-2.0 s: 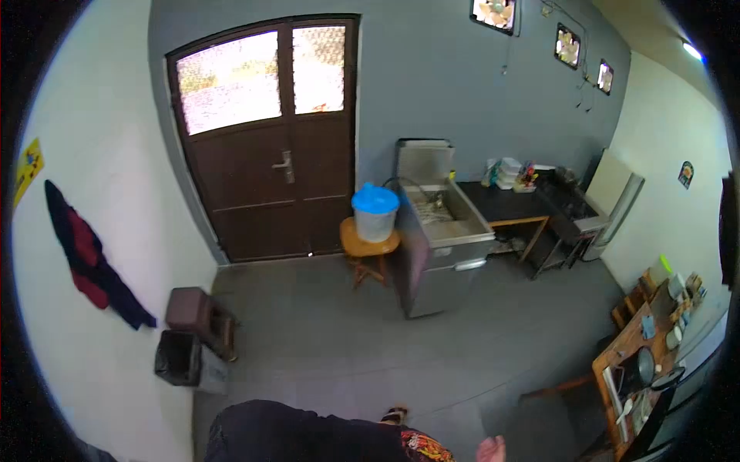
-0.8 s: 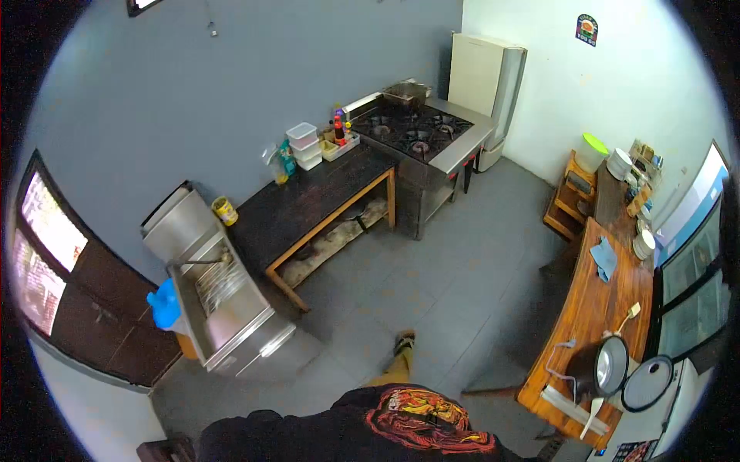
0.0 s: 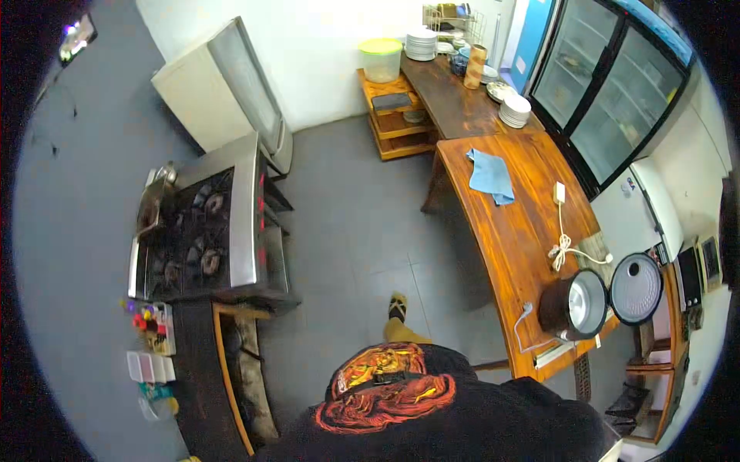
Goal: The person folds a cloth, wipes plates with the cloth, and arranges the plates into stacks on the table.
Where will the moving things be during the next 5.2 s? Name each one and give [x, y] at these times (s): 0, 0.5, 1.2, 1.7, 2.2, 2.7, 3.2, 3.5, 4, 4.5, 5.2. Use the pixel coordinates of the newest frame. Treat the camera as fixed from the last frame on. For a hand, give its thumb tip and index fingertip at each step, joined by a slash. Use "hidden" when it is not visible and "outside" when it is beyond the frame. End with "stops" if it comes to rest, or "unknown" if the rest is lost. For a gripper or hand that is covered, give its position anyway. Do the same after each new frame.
left hand: [316, 366]/[323, 371] [244, 193]/[246, 194] [244, 2]/outside outside outside [382, 66]/[386, 69] [410, 47]/[411, 46] [405, 28]/[404, 30] [408, 27]/[412, 36] [417, 28]/[419, 36] [414, 35]/[417, 41]
right hand: [487, 361]/[476, 373] [480, 160]/[472, 167] outside outside [423, 4]/[423, 2] [421, 120]/[422, 130] [434, 119]/[432, 128] [436, 93]/[433, 102] [438, 48]/[436, 58] [440, 43]/[433, 53] [441, 42]/[432, 47]

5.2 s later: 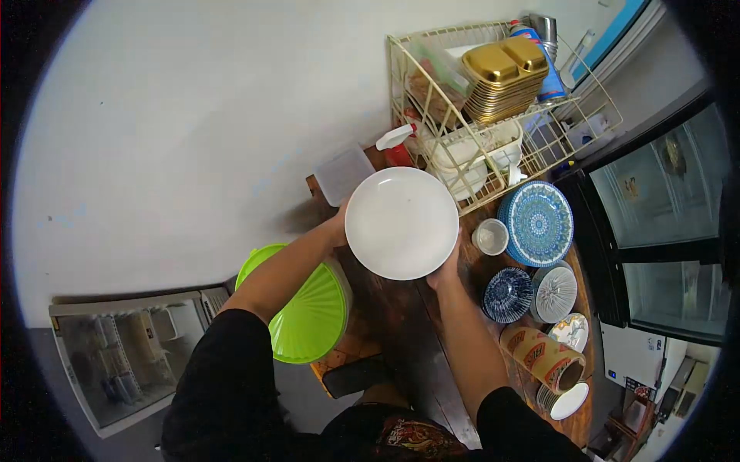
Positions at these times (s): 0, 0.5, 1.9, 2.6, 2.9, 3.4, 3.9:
tall stack of large white plates: [401, 223] [406, 224] [433, 345] [472, 411] [485, 420] [504, 433] [504, 433]
left hand: [370, 194]/[382, 200] [372, 195]/[387, 204] [428, 302]/[435, 305] [477, 379]/[475, 381] [496, 393]/[493, 394] [454, 336]/[439, 334] [402, 152]/[388, 131]
right hand: [462, 227]/[431, 219] [461, 222]/[431, 218] [469, 352]/[454, 335] [495, 410]/[486, 395] [495, 419]/[490, 405] [504, 453]/[492, 438] outside

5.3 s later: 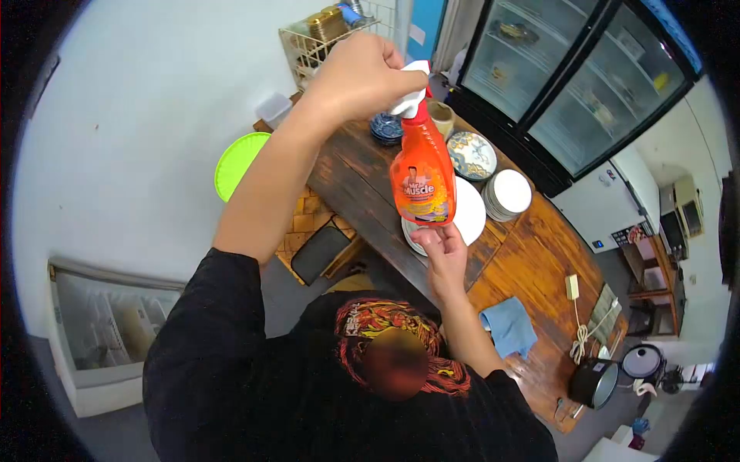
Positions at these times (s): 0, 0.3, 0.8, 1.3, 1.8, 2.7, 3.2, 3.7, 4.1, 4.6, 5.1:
orange spray bottle: [422, 167] [435, 182] [390, 180] [367, 184] [350, 181] [345, 176] [326, 176] [313, 183] [318, 185] [335, 182] [352, 184]
left hand: [413, 81]/[390, 90] [438, 99]/[409, 108] [408, 67]/[376, 86] [376, 71]/[349, 92] [352, 80]/[330, 97] [343, 151]/[339, 137] [306, 143]/[329, 126] [291, 136]/[330, 121] [299, 136]/[336, 124] [314, 133]/[347, 124] [328, 142]/[355, 133]
right hand: [420, 241]/[432, 213] [432, 237]/[445, 214] [393, 232]/[396, 214] [372, 234]/[373, 219] [359, 233]/[364, 215] [357, 229]/[368, 211] [340, 233]/[367, 222] [339, 250]/[329, 243] [345, 248]/[336, 244] [367, 243]/[365, 240] [484, 268]/[487, 268]

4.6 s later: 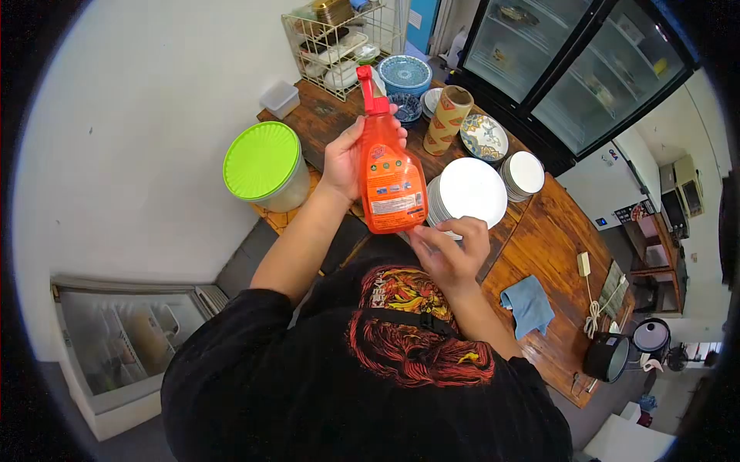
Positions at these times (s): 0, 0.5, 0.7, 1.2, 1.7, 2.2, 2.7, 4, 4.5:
orange spray bottle: [388, 169] [390, 170] [399, 179] [423, 186] [390, 161] [325, 107] [306, 80] stops
left hand: [360, 118]/[393, 108] [370, 127]/[396, 118] [380, 131]/[405, 122] [411, 135]/[432, 129] [400, 140]/[383, 140] [322, 91]/[309, 96] [302, 67]/[293, 68] [412, 227]/[422, 215] [447, 290]/[454, 278]
right hand: [422, 231]/[424, 228] [519, 249]/[521, 248] [530, 271]/[533, 270] [515, 306]/[524, 305] [503, 315]/[510, 314] [493, 319]/[495, 318] [469, 347]/[469, 350] [516, 312]/[527, 312] [523, 308]/[527, 310]

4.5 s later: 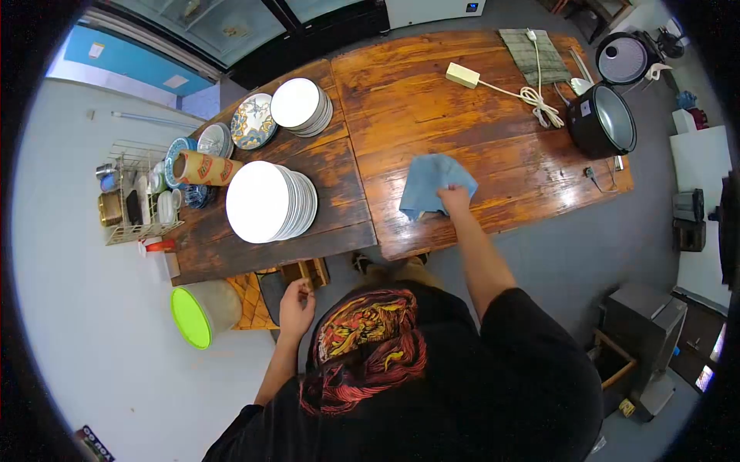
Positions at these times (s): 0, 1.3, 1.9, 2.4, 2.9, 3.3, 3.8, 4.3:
blue cloth: [435, 185] [335, 212] [323, 235] [319, 253] [310, 220] [303, 257] [323, 219] [321, 190]
left hand: [310, 298]/[307, 282] [300, 220]/[308, 204] [321, 221]/[308, 193] [295, 236]/[262, 204] [305, 215]/[308, 202] [280, 232]/[291, 212] [262, 229]/[275, 185] [228, 194]/[226, 127]
right hand: [438, 195]/[450, 187] [378, 210]/[381, 192] [324, 247]/[325, 196] [323, 228]/[313, 198] [326, 207]/[323, 177] [351, 208]/[353, 179] [376, 164]/[367, 155] [387, 68]/[364, 62]

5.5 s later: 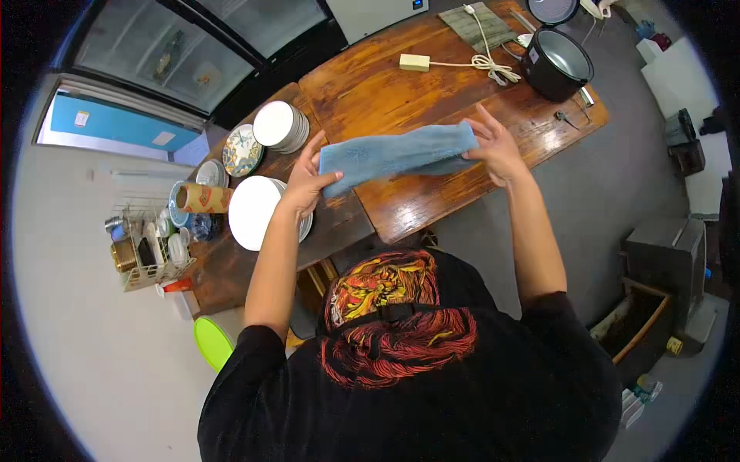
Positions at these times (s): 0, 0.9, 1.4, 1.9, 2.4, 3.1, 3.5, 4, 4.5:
blue cloth: [398, 155] [398, 163] [402, 169] [391, 150] [393, 146] [403, 142] [415, 64] [416, 137] [421, 162]
left hand: [339, 175]/[331, 142] [379, 223]/[376, 212] [383, 230]/[385, 225] [351, 175]/[351, 170] [362, 182]/[364, 169] [396, 119]/[403, 94] [396, 71]/[413, 54] [416, 177]/[417, 174] [412, 197]/[413, 191]
right hand: [466, 152]/[473, 116] [454, 183]/[466, 173] [468, 195]/[472, 197] [441, 137]/[450, 132] [437, 155]/[444, 144] [438, 132]/[439, 117] [438, 65]/[425, 49] [453, 176]/[443, 173] [457, 189]/[449, 182]

